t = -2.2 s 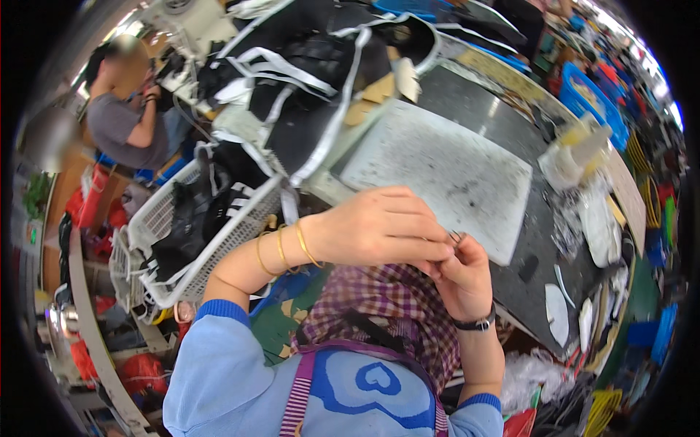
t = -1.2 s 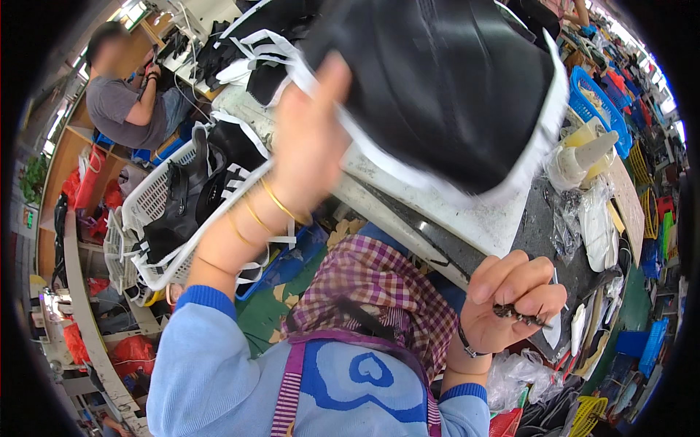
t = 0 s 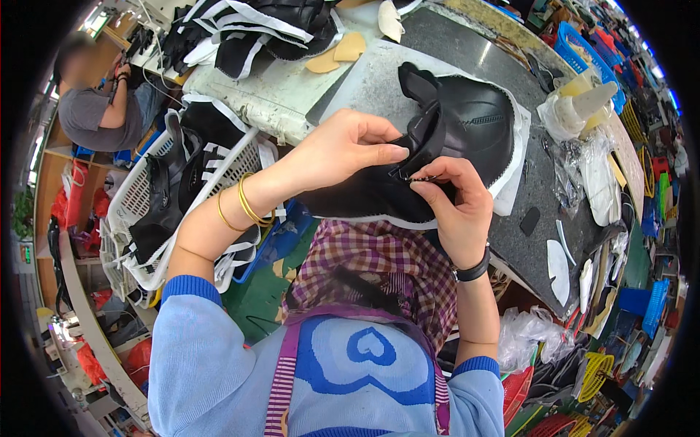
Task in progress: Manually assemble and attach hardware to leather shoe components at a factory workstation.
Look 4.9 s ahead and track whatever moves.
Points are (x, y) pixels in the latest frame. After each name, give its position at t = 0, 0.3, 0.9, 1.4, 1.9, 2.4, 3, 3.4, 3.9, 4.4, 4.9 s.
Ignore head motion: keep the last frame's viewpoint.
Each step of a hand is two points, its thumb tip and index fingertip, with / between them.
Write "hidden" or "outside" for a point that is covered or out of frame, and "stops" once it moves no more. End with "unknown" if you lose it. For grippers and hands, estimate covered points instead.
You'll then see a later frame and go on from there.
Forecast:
black leather boot upper: (427, 147) (429, 156) (433, 142) (434, 123) (434, 124) (435, 119) (419, 127) (425, 131) (440, 122) (422, 160) (436, 161)
small metal buckle: (407, 175) (403, 189) (407, 181) (413, 174) (421, 177) (424, 174) (416, 186) (408, 185) (403, 184) (398, 183) (393, 183)
left hand: (403, 156)/(403, 156) (396, 166)/(396, 164) (391, 169)/(394, 161) (402, 174)/(397, 166) (403, 174)/(410, 164) (403, 173)/(410, 162) (395, 187)/(405, 175) (401, 164)/(403, 176) (413, 199)/(412, 178) (390, 178)/(399, 158) (386, 185)/(398, 157)
right hand: (419, 186)/(426, 174) (421, 194)/(424, 184) (422, 182)/(426, 173) (422, 182)/(427, 166) (435, 179)/(439, 165) (433, 175)/(442, 164) (426, 188)/(430, 163) (421, 189)/(429, 175) (428, 187)/(437, 174) (422, 190)/(426, 163) (404, 190)/(408, 167)

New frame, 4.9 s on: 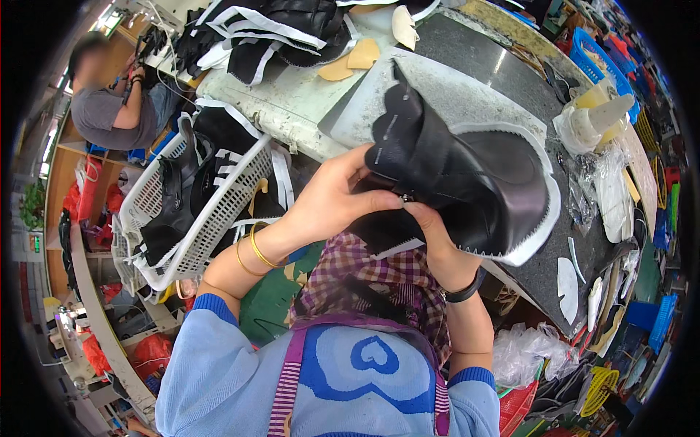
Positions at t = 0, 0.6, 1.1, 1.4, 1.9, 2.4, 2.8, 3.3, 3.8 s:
black leather boot upper: (448, 180) (462, 186) (473, 201) (428, 162) (482, 187) (480, 170) (230, 21) (188, 176) (192, 174)
small metal buckle: (405, 198) (416, 210) hidden hidden hidden hidden hidden hidden hidden
small metal buckle: hidden hidden hidden hidden (565, 199) (565, 199) (549, 185) (537, 175) (478, 183)
left hand: (397, 200)/(411, 171) (399, 218)/(394, 185) (397, 218)/(411, 193) (395, 214)/(387, 178) (380, 212)/(376, 177) (364, 201)/(357, 180) (138, 131)/(117, 109) (178, 180)/(165, 177) (457, 181)/(478, 166)
right hand: (415, 206)/(420, 183) (421, 218)/(424, 191) (395, 221)/(392, 205) (395, 217)/(386, 203) (378, 216)/(376, 190) (390, 226)/(392, 199) (497, 162)/(506, 146) (539, 181)/(547, 176) (481, 189)/(478, 178)

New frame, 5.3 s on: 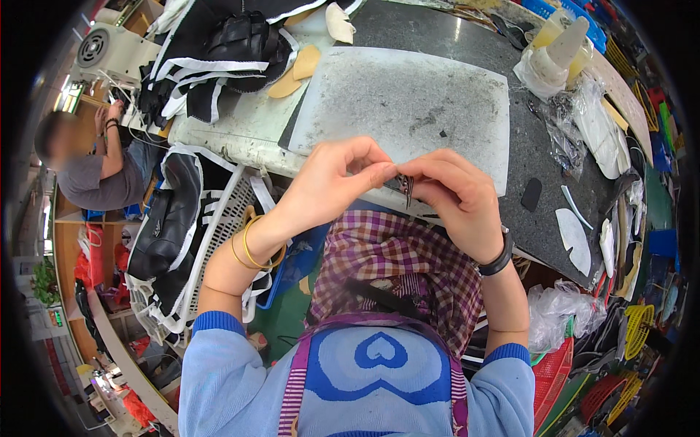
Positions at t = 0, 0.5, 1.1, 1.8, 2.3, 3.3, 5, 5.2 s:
black leather boot upper: (241, 7) (241, 7) (241, 7) (241, 7) (241, 7) (241, 7) (348, 59) (369, 85)
small metal buckle: (405, 186) (396, 218) (404, 208) (394, 212) (386, 209) (401, 195) (424, 196) (384, 139)
left hand: (389, 173)/(384, 175) (383, 235)/(387, 216) (379, 238)/(398, 205) (360, 236)/(366, 211) (373, 225)/(367, 207) (375, 227)/(386, 204) outside outside
right hand: (420, 182)/(411, 169) (409, 222)/(408, 209) (408, 212)/(401, 205) (391, 219)/(388, 212) (400, 208)/(391, 197) (414, 224)/(408, 216) (419, 203)/(448, 131) (387, 152)/(379, 125)

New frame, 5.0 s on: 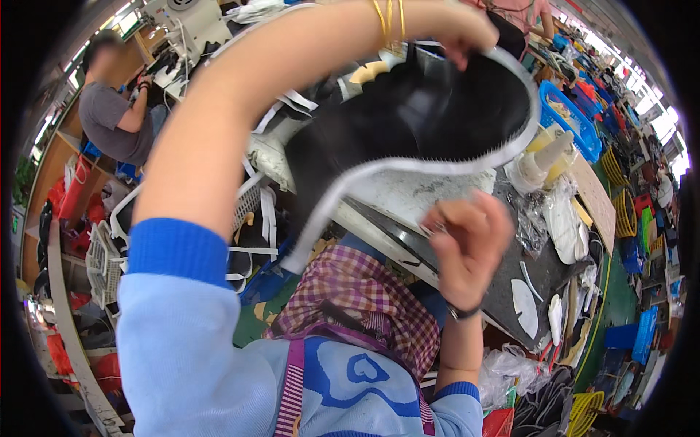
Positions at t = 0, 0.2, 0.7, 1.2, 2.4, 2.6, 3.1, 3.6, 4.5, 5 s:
black leather boot upper: (405, 126) (412, 150) (385, 179) (384, 193) (399, 187) (401, 190) (394, 183) (428, 174) (454, 182) (467, 223)
small metal buckle: (435, 229) (404, 191) (410, 179) (393, 204) (401, 205) (399, 209) (395, 210) hidden hidden hidden
left hand: (476, 56)/(475, 58) (454, 73)/(437, 62) (387, 165)/(392, 165) (380, 196)/(383, 186) (387, 205)/(389, 196) (384, 209)/(388, 200) (392, 192)/(399, 199) (387, 217)/(392, 202) (379, 192)/(381, 193) (374, 202)/(373, 198)
right hand: (430, 234)/(465, 192) (402, 203)/(403, 180) (409, 184)/(418, 169) (403, 208)/(404, 192) (409, 204)/(413, 198) (411, 206)/(418, 197) (403, 210)/(419, 191) (399, 206)/(409, 204) (387, 207)/(394, 196) (387, 212)/(395, 195)

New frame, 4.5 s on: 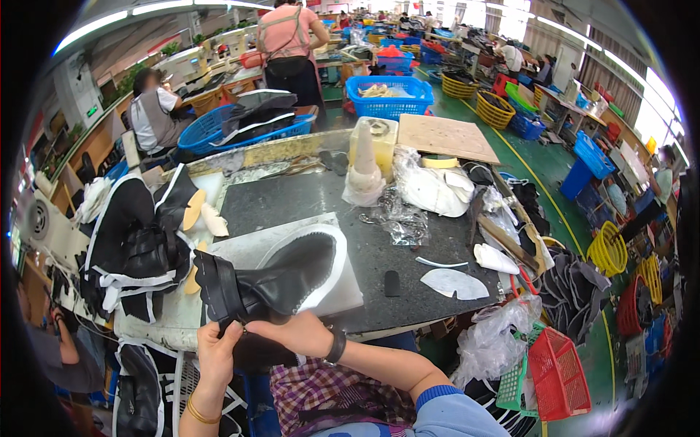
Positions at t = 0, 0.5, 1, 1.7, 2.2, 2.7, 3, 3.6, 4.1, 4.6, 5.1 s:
black leather boot upper: (262, 290) (287, 314) (279, 315) (282, 316) (251, 312) (132, 379) (133, 401) (138, 396) stops
small metal buckle: hidden hidden hidden hidden hidden hidden hidden (285, 321) (284, 337) (276, 337) (270, 326)
left hand: (240, 325)/(244, 323) (240, 337)/(241, 332) (240, 349)/(229, 336) (237, 346)/(230, 327) (209, 354)/(199, 332) (115, 375)/(112, 380) (116, 384)/(105, 380) (274, 330)/(278, 314) (281, 349)/(270, 338) (275, 362)/(270, 333) (270, 345)/(255, 329)
right hand: (255, 330)/(260, 314) (251, 338)/(250, 320) (248, 347)/(239, 341) (250, 356)/(244, 338) (236, 364)/(224, 337) (367, 216)/(373, 212) (366, 221)/(369, 215) (296, 316)/(291, 309) (292, 336)/(286, 332) (279, 328)/(267, 322) (270, 329)/(259, 307)

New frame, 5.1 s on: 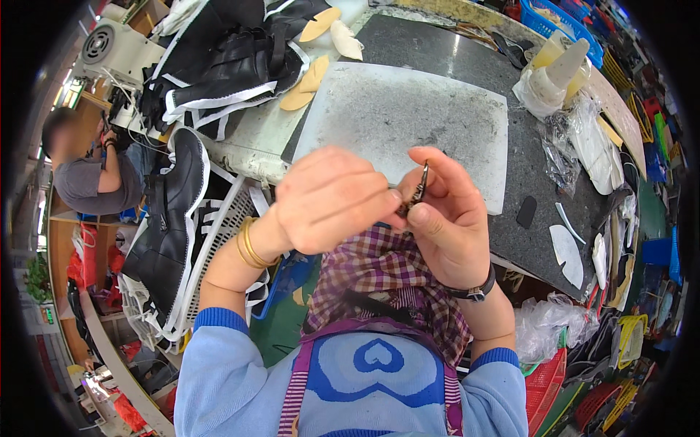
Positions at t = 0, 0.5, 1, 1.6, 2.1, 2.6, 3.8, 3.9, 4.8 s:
black leather boot upper: (208, 27) (208, 27) (208, 27) (208, 27) (208, 27) outside (366, 201) (368, 196) (366, 164)
small metal buckle: (413, 194) (408, 189) (416, 193) (403, 217) (417, 177) (460, 179) (363, 209) (364, 209) (363, 193)
left hand: (393, 218)/(393, 191) (387, 219)/(388, 209) (390, 210)/(397, 197) (387, 228)/(388, 216) outside outside (345, 175)/(329, 176) (350, 180)/(334, 180) (348, 209)/(345, 183)
right hand: (414, 201)/(411, 160) (418, 217)/(416, 205) (428, 218)/(438, 210) (411, 221)/(434, 201) (426, 187)/(436, 174) (460, 189)/(458, 167) (364, 216)/(366, 197) (366, 215)/(371, 195) (366, 199)/(377, 178)

